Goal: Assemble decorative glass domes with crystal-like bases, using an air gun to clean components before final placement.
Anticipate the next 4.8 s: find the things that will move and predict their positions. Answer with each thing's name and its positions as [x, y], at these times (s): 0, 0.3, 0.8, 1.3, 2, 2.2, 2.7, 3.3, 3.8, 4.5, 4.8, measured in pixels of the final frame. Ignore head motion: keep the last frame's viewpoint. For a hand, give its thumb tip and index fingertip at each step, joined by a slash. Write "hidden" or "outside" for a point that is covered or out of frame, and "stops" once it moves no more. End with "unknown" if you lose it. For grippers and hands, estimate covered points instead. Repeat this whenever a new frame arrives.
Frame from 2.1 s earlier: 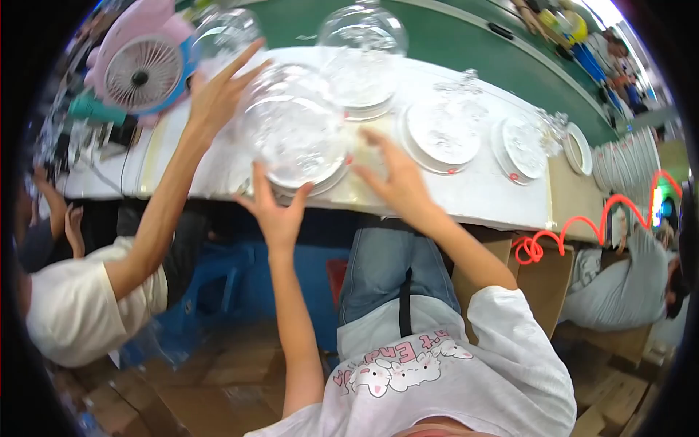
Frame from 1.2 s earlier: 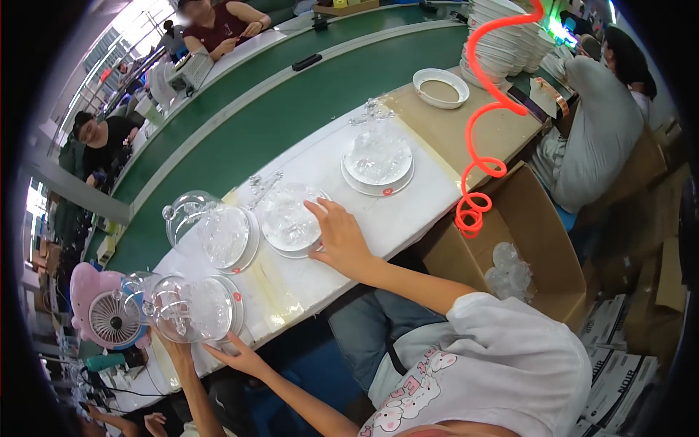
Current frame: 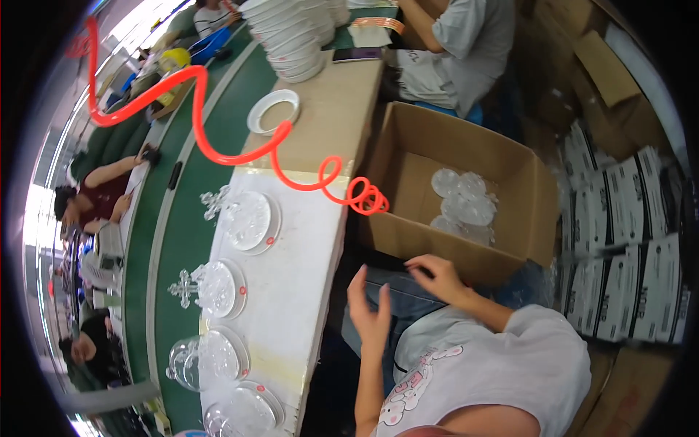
blue air gun with orange hose: hidden hidden [390, 200] [465, 202] [513, 248] [510, 260] [479, 243] [480, 234] [476, 236] [464, 236] [470, 236]
crystal cross ornament on disc: hidden [481, 207] [481, 207] [481, 207] [472, 213] [464, 220] [442, 195] [438, 200] [433, 198] stops
left hand: [384, 286]/[365, 268] [435, 207]/[433, 192] [380, 206]/[373, 202] [471, 256]/[463, 238] [476, 235]/[476, 217] [467, 237]/[466, 226] [430, 187]/[431, 190] [421, 190]/[428, 195] [416, 190]/[424, 191] [406, 191]/[416, 193] [408, 190]/[420, 188]
right hand: [415, 270]/[410, 263] [478, 257]/[478, 250] [455, 231]/[454, 223] [455, 215]/[450, 206] [516, 270]/[508, 256] [511, 283]/[503, 266] [485, 259]/[483, 248] [487, 253]/[480, 243] [486, 253]/[480, 243] [473, 253]/[469, 242] [477, 255]/[474, 241]

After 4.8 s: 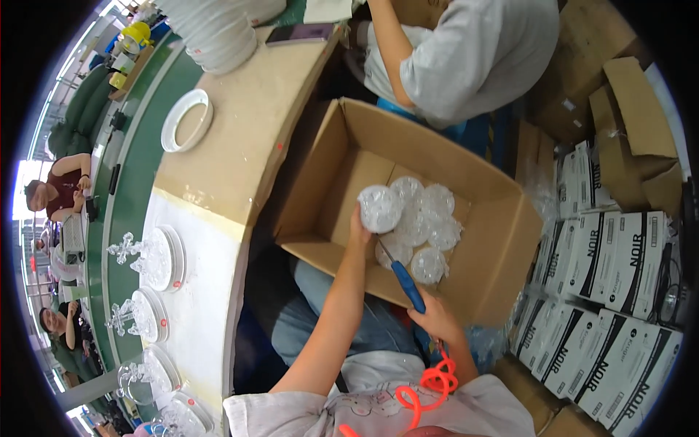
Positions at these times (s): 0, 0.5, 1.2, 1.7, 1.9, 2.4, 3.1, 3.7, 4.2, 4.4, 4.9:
blue air gun with orange hose: [407, 284] [420, 292] [423, 281] [458, 233] [456, 272] [453, 295] [434, 258] [428, 259] [440, 255] [421, 268] [397, 275]
crystal cross ornament on disc: [379, 209] [379, 199] [206, 186] [205, 191] stops
crystal cross ornament on disc: [393, 250] [393, 250] [393, 250] [393, 250] [393, 250] [390, 251] [396, 235] [397, 268] [391, 223] [369, 194] [375, 204]
left hand: [355, 200]/[371, 195] [350, 190]/[368, 184] [161, 191]/[181, 175] [156, 219]/[157, 211] [260, 202]/[243, 191] [397, 253]/[396, 253] [364, 222]/[371, 215] [365, 275]/[366, 244] [380, 221]/[372, 210] [368, 194]/[346, 174] [369, 201]/[359, 191]
right hand: [410, 311]/[412, 290] [414, 319]/[409, 302] [419, 306]/[415, 293] [439, 259]/[444, 240] [448, 293]/[455, 285] [443, 315]/[447, 305] [418, 278]/[422, 272] [409, 281]/[409, 267] [422, 276]/[422, 266] [408, 293]/[411, 277] [390, 300]/[394, 282]

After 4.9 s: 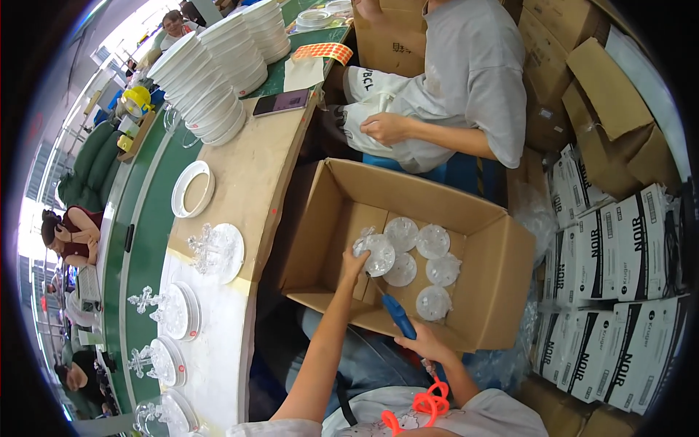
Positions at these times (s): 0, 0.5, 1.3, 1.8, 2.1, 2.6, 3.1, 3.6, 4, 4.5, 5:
blue air gun with orange hose: [399, 316] [406, 319] [412, 317] [419, 313] [423, 312] [420, 313] [442, 312] [447, 310] [447, 314] [446, 289] [445, 291]
crystal cross ornament on disc: [375, 253] [362, 259] [362, 262] [362, 255] [357, 254] [365, 249] [252, 185] [246, 186] stops
crystal cross ornament on disc: [400, 269] [400, 269] [400, 269] [400, 269] [400, 269] [400, 269] [400, 269] [400, 269] [394, 276] [412, 297] [406, 296]
left hand: [369, 252]/[359, 243] [362, 253]/[350, 245] [359, 257]/[352, 253] [355, 251]/[350, 245] [352, 250]/[343, 241] [349, 245]/[352, 238] [232, 170]/[222, 169] [360, 237]/[354, 220] [396, 286]/[394, 285] [356, 303]/[377, 292] [365, 311]/[382, 301]
right hand: [395, 340]/[397, 323] [405, 341]/[405, 325] [411, 339]/[414, 326] [421, 333]/[420, 318] [424, 334]/[422, 320] [422, 343]/[415, 325] [435, 337]/[430, 321] [440, 331]/[441, 321] [439, 333]/[439, 323] [444, 306]/[429, 296] [431, 313]/[428, 299]

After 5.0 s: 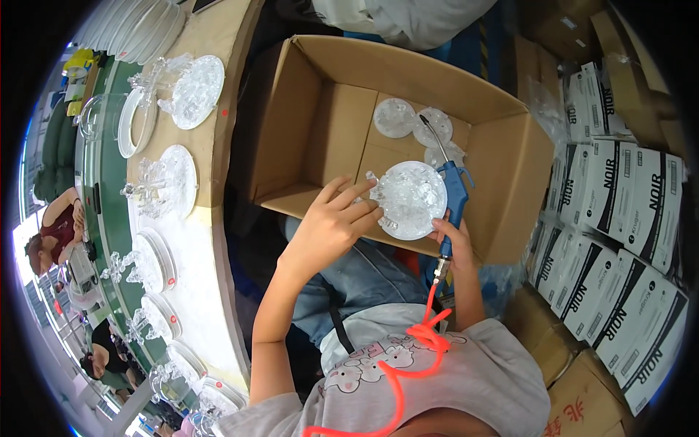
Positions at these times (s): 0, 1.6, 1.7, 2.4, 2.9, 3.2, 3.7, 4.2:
blue air gun with orange hose: [453, 193] [423, 218] [420, 221] [403, 213] [440, 223] [463, 213] [439, 213] [447, 217]
crystal cross ornament on disc: [407, 200] [349, 153] [347, 153] [348, 153] [343, 146] [273, 227] [203, 235] [182, 248]
left hand: [355, 223]/[377, 209] [338, 131]/[345, 129] [334, 130]/[341, 127] [338, 131]/[343, 128] [319, 129]/[326, 127] [223, 224]/[226, 206] [164, 263]/[164, 254] [198, 305]/[190, 294]
right hand: [436, 220]/[432, 200] [421, 243]/[420, 230] [418, 245]/[418, 232] [401, 243]/[399, 228] [436, 253]/[428, 235] [455, 232]/[454, 225] [429, 235]/[432, 226] [440, 237]/[445, 236]

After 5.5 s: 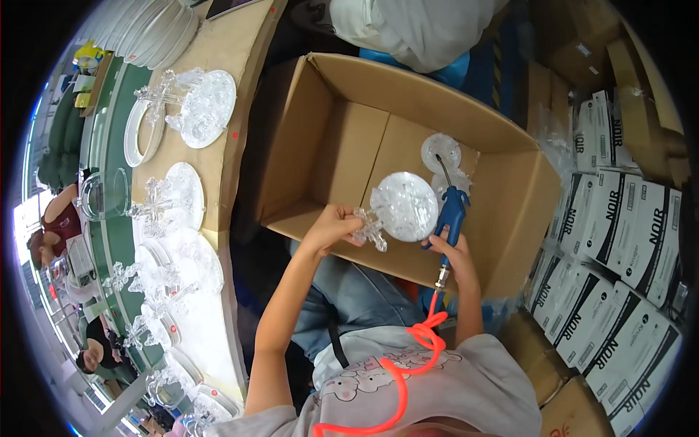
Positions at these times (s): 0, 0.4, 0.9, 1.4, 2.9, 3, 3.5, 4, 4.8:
blue air gun with orange hose: [450, 215] [446, 220] [418, 251] [428, 242] [417, 237] [421, 237] [439, 252] [440, 244] [457, 237]
crystal cross ornament on disc: [401, 208] [405, 230] [373, 166] [369, 168] [358, 170] [363, 171] [373, 154] [375, 159] [106, 203]
left hand: [363, 221]/[369, 223] [376, 225]/[380, 206] [377, 159]/[360, 152] [373, 163]/[346, 153] [360, 160]/[335, 164] [358, 159]/[335, 166] [367, 160]/[346, 146] [366, 161]/[338, 145] [77, 213]/[90, 192]
right hand: [431, 237]/[430, 225] [428, 248]/[428, 232] [418, 277]/[419, 263] [426, 267]/[427, 256] [420, 261]/[420, 251] [418, 263]/[418, 253] [436, 278]/[431, 264] [431, 267]/[426, 252] [452, 260]/[444, 244]

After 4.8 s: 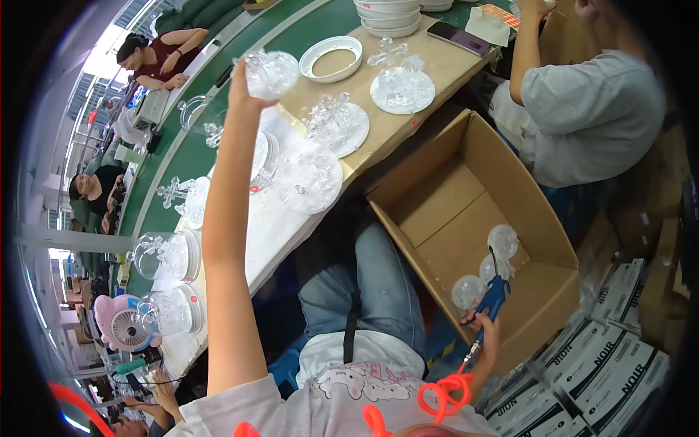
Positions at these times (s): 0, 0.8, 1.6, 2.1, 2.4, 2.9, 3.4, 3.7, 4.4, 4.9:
blue air gun with orange hose: [491, 299] [493, 309] [493, 319] [480, 314] [487, 302] [470, 290] [457, 269] [454, 271] [461, 279] [462, 279]
crystal cross ornament on disc: [270, 74] [278, 101] [324, 95] stops
crystal cross ornament on disc: [502, 241] [502, 241] [502, 241] [491, 235] [484, 221] [446, 217] [441, 206] [438, 201] [439, 210] [443, 196]
left hand: [242, 54]/[259, 56] [257, 78]/[270, 90] [434, 206]/[433, 176] [499, 245]/[482, 236] [468, 224]/[463, 215] [439, 215]/[438, 209] [434, 211]/[437, 200] [433, 209]/[438, 194] [439, 204]/[438, 197] [439, 198]/[439, 187]
right hand: [480, 314]/[477, 301] [481, 321]/[479, 311] [479, 329]/[478, 324] [469, 326]/[471, 317] [475, 315]/[475, 307] [462, 305]/[462, 297] [453, 287]/[454, 281] [449, 291]/[448, 284] [455, 300]/[455, 292] [455, 300]/[458, 292]

